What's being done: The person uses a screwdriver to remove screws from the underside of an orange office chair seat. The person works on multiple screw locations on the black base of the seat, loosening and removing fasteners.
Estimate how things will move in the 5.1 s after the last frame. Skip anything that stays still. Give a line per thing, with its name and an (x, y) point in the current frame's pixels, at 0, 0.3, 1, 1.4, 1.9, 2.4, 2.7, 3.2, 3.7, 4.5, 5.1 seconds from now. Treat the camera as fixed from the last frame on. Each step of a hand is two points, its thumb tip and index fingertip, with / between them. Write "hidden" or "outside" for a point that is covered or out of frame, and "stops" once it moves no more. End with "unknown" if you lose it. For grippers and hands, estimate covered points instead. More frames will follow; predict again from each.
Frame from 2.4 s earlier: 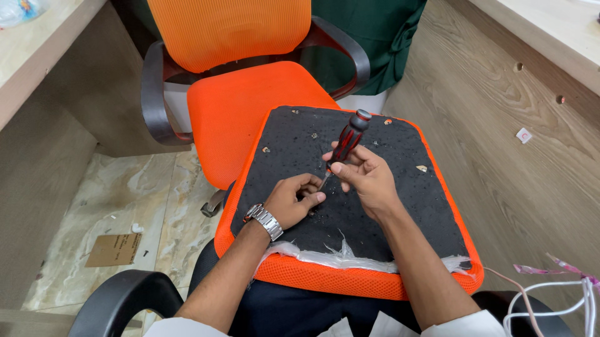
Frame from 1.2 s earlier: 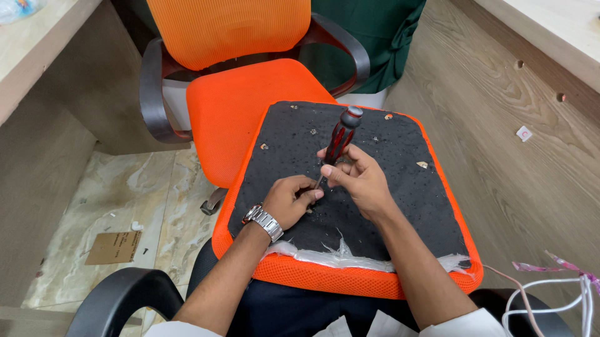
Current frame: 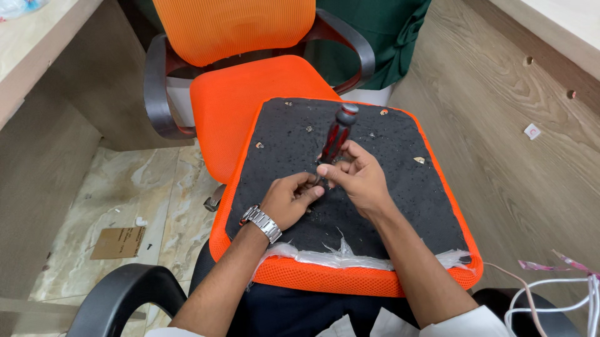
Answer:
red and black screwdriver: (334, 145) (335, 145) (351, 145) (336, 142) (342, 145) (345, 145) (345, 145) (344, 146) (346, 148) stops

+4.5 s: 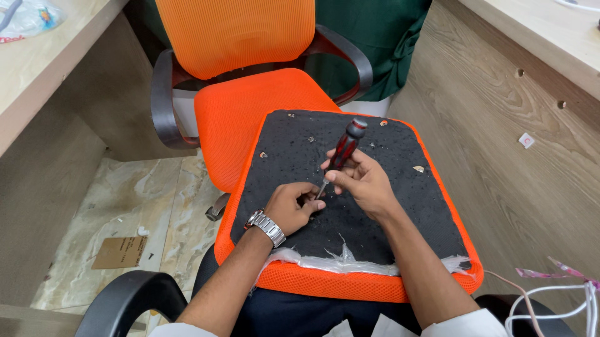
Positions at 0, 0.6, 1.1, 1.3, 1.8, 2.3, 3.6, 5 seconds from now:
red and black screwdriver: (342, 154) (345, 156) (348, 156) (339, 153) (343, 157) (337, 157) (327, 156) (316, 155)
right hand: (329, 176)/(330, 153) (321, 181)/(326, 164) (326, 175)/(332, 160) (333, 178)/(329, 155) (329, 178)/(330, 158) (324, 180)/(326, 158) (319, 181)/(313, 161) (308, 182)/(307, 166)

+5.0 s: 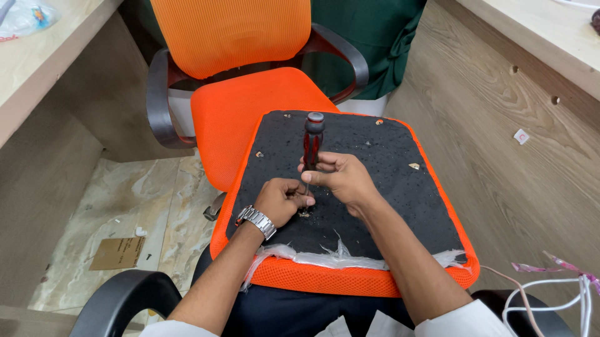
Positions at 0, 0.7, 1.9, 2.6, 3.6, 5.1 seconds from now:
red and black screwdriver: (311, 152) (353, 136) (373, 155) (338, 136) (351, 139) (352, 142)
orange seat cushion with black underside: (342, 199) (342, 199) (293, 194) stops
left hand: (312, 201)/(308, 198) (314, 208)/(315, 197) (353, 208)/(350, 197) (335, 192)/(334, 180) (342, 194)/(341, 194) (343, 195)/(343, 192)
right hand: (303, 179)/(302, 163) (341, 148)/(340, 143) (368, 155)/(368, 160) (335, 148)/(336, 137) (339, 148)/(349, 154) (349, 156)/(348, 138)

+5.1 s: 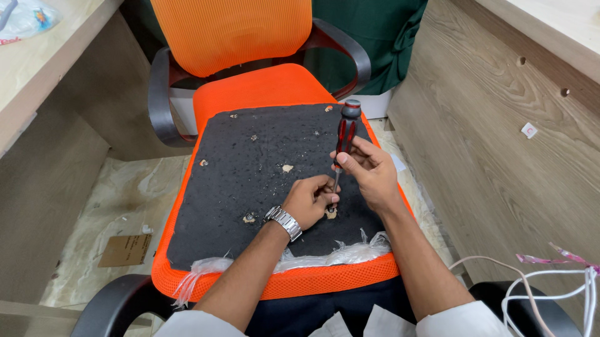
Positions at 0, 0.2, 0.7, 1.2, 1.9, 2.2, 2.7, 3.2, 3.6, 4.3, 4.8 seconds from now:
right hand: (340, 157)/(340, 137) (339, 160)/(335, 142) (336, 162)/(332, 144) (338, 164)/(338, 142) (348, 163)/(347, 144) (329, 163)/(334, 151) (343, 167)/(341, 147) (345, 164)/(338, 149) (338, 162)/(338, 145) (343, 166)/(341, 149) (344, 165)/(345, 143)

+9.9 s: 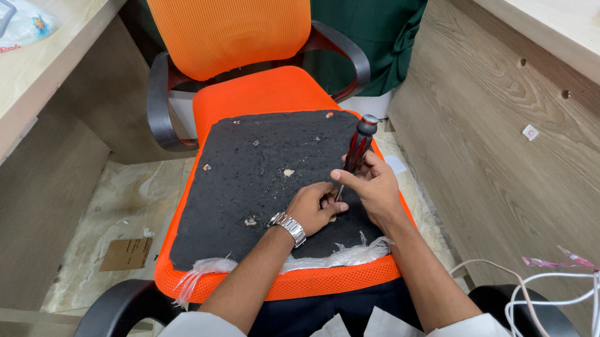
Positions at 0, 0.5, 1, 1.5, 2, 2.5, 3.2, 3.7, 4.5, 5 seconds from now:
red and black screwdriver: (354, 155) (356, 154) (348, 153) (350, 152) (341, 150) (345, 151) (352, 156) (346, 153) (346, 154) (354, 155)

